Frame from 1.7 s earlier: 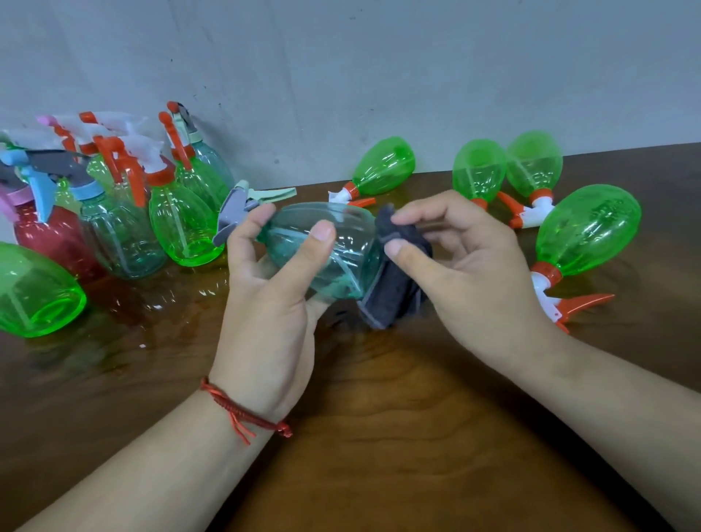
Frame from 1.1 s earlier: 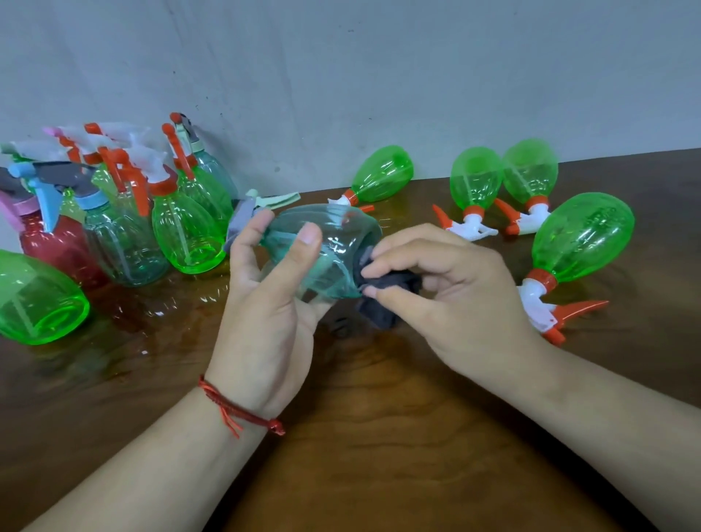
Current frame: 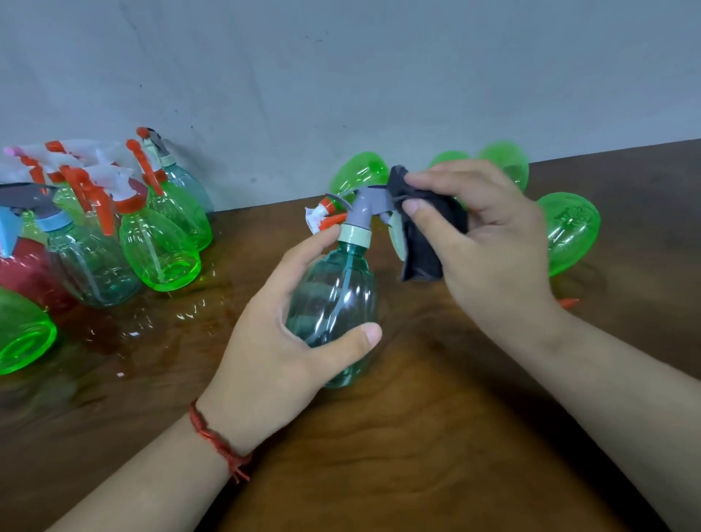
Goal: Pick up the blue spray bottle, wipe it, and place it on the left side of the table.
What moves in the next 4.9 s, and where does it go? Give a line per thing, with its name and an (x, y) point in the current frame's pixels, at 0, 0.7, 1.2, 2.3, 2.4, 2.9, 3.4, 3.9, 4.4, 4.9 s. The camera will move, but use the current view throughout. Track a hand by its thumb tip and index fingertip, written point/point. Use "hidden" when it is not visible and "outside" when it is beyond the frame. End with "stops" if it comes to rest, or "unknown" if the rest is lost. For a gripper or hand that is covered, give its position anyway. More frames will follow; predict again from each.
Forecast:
translucent blue spray bottle with mint trigger: (337, 292) (351, 297) (328, 288) (309, 264) (313, 263) (308, 255) (319, 262) (334, 273) (335, 274) (348, 285)
dark gray cloth: (423, 227) (415, 244) (408, 240) (374, 302) (379, 296) (371, 294) (373, 295) (390, 252) (416, 228) (423, 224)
left hand: (375, 330)/(344, 230) (389, 340)/(364, 240) (365, 322)/(335, 224) (315, 280)/(289, 214) (337, 275)/(300, 225) (334, 277)/(297, 242) (306, 267)/(305, 232) (354, 315)/(328, 236) (354, 292)/(335, 240) (346, 301)/(348, 246)
right hand: (418, 200)/(417, 180) (415, 214)/(404, 197) (408, 224)/(397, 210) (372, 268)/(359, 243) (376, 265)/(361, 238) (372, 263)/(363, 235) (365, 269)/(361, 241) (393, 235)/(379, 210) (429, 206)/(418, 189) (439, 202)/(413, 181)

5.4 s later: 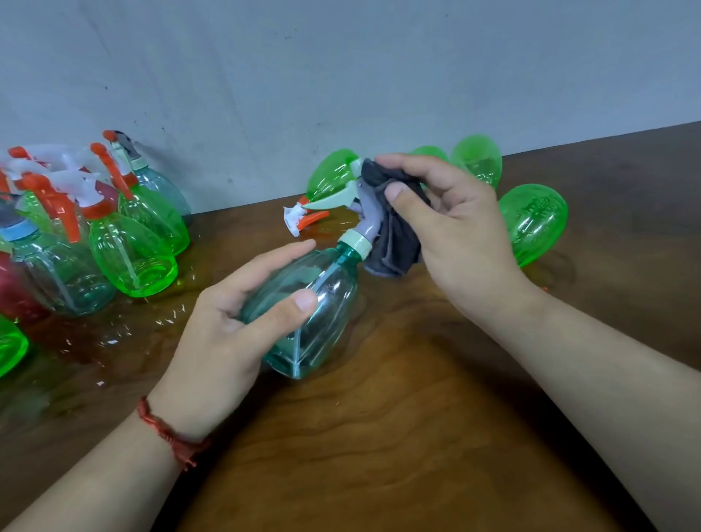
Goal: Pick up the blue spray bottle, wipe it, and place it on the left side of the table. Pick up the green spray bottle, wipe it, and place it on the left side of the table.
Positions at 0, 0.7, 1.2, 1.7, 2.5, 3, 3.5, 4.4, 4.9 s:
translucent blue spray bottle with mint trigger: (313, 290) (273, 255) (280, 253) (93, 284) (22, 309) stops
green spray bottle with orange trigger: (330, 179) (330, 179) (330, 179) (330, 179) (330, 179) (330, 179) (333, 178) (320, 252) (307, 245)
dark gray cloth: (391, 223) (391, 266) (344, 310) (185, 335) (162, 324) (346, 263) (380, 248) (384, 271) (376, 260)
left hand: (311, 295)/(313, 243) (261, 260)/(257, 217) (254, 276)/(257, 237) (85, 322)/(41, 264) (85, 334)/(72, 341) (329, 239)/(319, 252) (326, 192)/(295, 195) (345, 276)/(299, 233) (333, 289)/(283, 228)
right hand: (395, 195)/(381, 166) (379, 234)/(363, 217) (338, 279)/(310, 242) (161, 300)/(121, 248) (153, 285)/(140, 259) (347, 252)/(340, 207) (385, 224)/(378, 195) (377, 245)/(364, 223) (374, 234)/(358, 209)

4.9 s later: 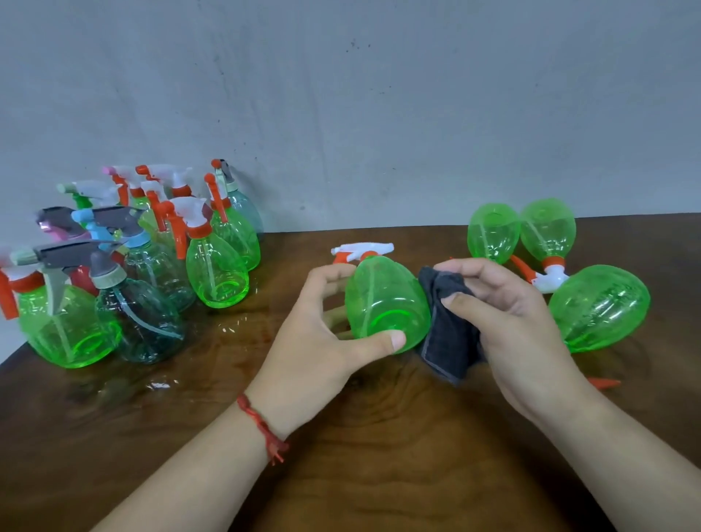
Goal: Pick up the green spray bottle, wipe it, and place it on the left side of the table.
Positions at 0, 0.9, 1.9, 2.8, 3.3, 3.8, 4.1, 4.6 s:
green spray bottle with orange trigger: (383, 298) (388, 315) (348, 293) (350, 297) (377, 316) (393, 320) (381, 316) (389, 316)
dark gray cloth: (448, 325) (440, 317) (421, 354) (412, 373) (434, 338) (445, 323) (429, 325) (437, 322)
left hand: (405, 347)/(363, 278) (401, 396)/(387, 277) (384, 365)/(349, 255) (380, 364)/(348, 260) (403, 395)/(378, 280) (406, 406)/(388, 285) (404, 392)/(371, 282) (409, 398)/(375, 282)
right hand: (448, 298)/(438, 274) (438, 295)/(437, 265) (414, 328)/(393, 306) (408, 349)/(373, 344) (434, 318)/(406, 305) (437, 301)/(421, 283) (435, 313)/(406, 300) (445, 304)/(417, 284)

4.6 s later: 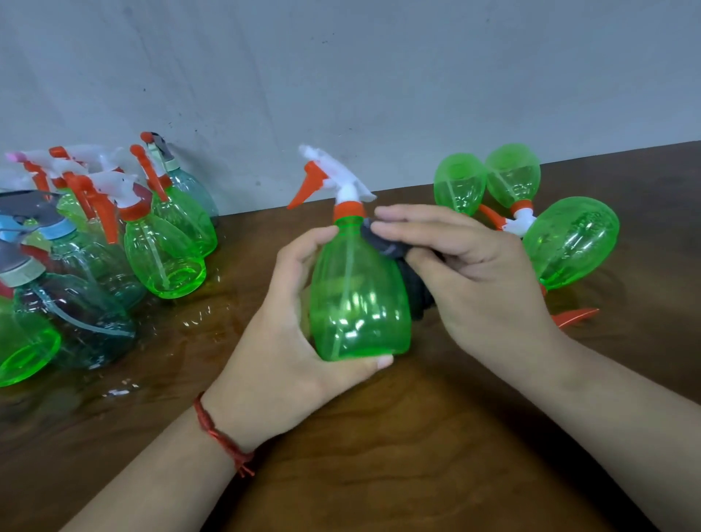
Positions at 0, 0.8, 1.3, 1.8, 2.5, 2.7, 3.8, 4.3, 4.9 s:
green spray bottle with orange trigger: (357, 274) (310, 263) (368, 277) (323, 267) (364, 283) (338, 272) (362, 289) (305, 268) (366, 292)
dark gray cloth: (407, 271) (380, 294) (419, 253) (389, 286) (413, 267) (405, 280) (411, 275) (384, 305) (413, 276)
left hand: (386, 356)/(335, 237) (366, 328)/(300, 219) (403, 382)/(351, 232) (372, 334)/(308, 222) (400, 375)/(351, 237) (388, 339)/(324, 227) (396, 375)/(359, 240) (366, 325)/(301, 222) (400, 378)/(364, 241)
right hand: (415, 251)/(381, 230) (375, 289)/(352, 268) (405, 236)/(391, 210) (380, 279)/(360, 264) (398, 246)/(385, 222) (393, 263)/(380, 241) (396, 258)/(384, 232) (377, 294)/(353, 281) (397, 256)/(384, 233)

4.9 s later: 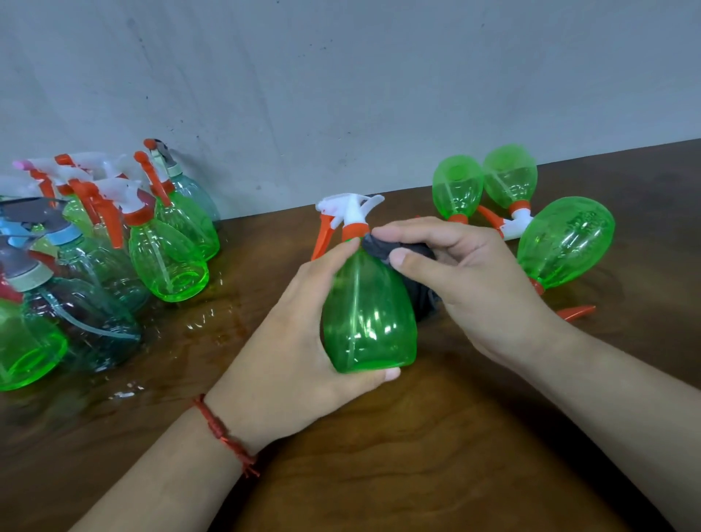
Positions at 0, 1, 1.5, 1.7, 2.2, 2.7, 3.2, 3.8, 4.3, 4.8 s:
green spray bottle with orange trigger: (365, 293) (364, 299) (301, 263) (347, 280) (358, 285) (330, 270) (367, 293) (336, 275) (368, 292) (310, 264)
dark gray cloth: (411, 276) (412, 284) (384, 306) (406, 282) (406, 273) (394, 296) (413, 274) (401, 293) (412, 272) (388, 307)
left hand: (399, 376)/(362, 243) (390, 383)/(359, 247) (362, 320)/(295, 217) (388, 357)/(338, 231) (394, 366)/(353, 234) (375, 333)/(316, 221) (401, 374)/(365, 241) (384, 341)/(326, 228) (404, 371)/(360, 237) (363, 312)/(296, 215)
right hand: (395, 258)/(382, 235) (394, 258)/(380, 236) (378, 289)/(355, 276) (389, 259)/(370, 235) (395, 256)/(380, 236) (385, 272)/(366, 253) (398, 252)/(383, 233) (388, 266)/(368, 248) (398, 253)/(383, 232) (383, 282)/(364, 266)

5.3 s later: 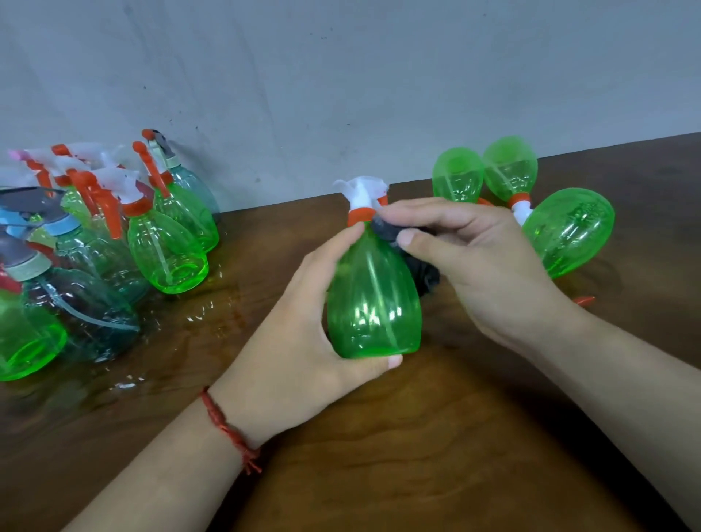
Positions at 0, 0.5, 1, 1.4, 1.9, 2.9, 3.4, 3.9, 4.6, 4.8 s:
green spray bottle with orange trigger: (370, 280) (295, 240) (379, 273) (307, 248) (378, 271) (345, 247) (340, 251) (330, 243) (326, 256) (307, 250)
dark gray cloth: (414, 257) (378, 298) (414, 247) (382, 294) (390, 223) (406, 252) (401, 271) (397, 277) (388, 282) (378, 295)
left hand: (401, 363)/(366, 229) (351, 287)/(276, 194) (411, 353)/(359, 228) (366, 302)/(296, 203) (412, 347)/(356, 224) (389, 319)/(321, 206) (383, 328)/(329, 210) (374, 311)/(313, 200) (371, 316)/(313, 214) (362, 305)/(297, 210)
right hand: (404, 239)/(388, 217) (379, 268)/(365, 247) (411, 233)/(387, 214) (389, 266)/(363, 254) (407, 235)/(381, 217) (397, 240)/(392, 208) (394, 252)/(384, 227) (392, 250)/(381, 224) (380, 273)/(367, 250) (376, 284)/(359, 267)

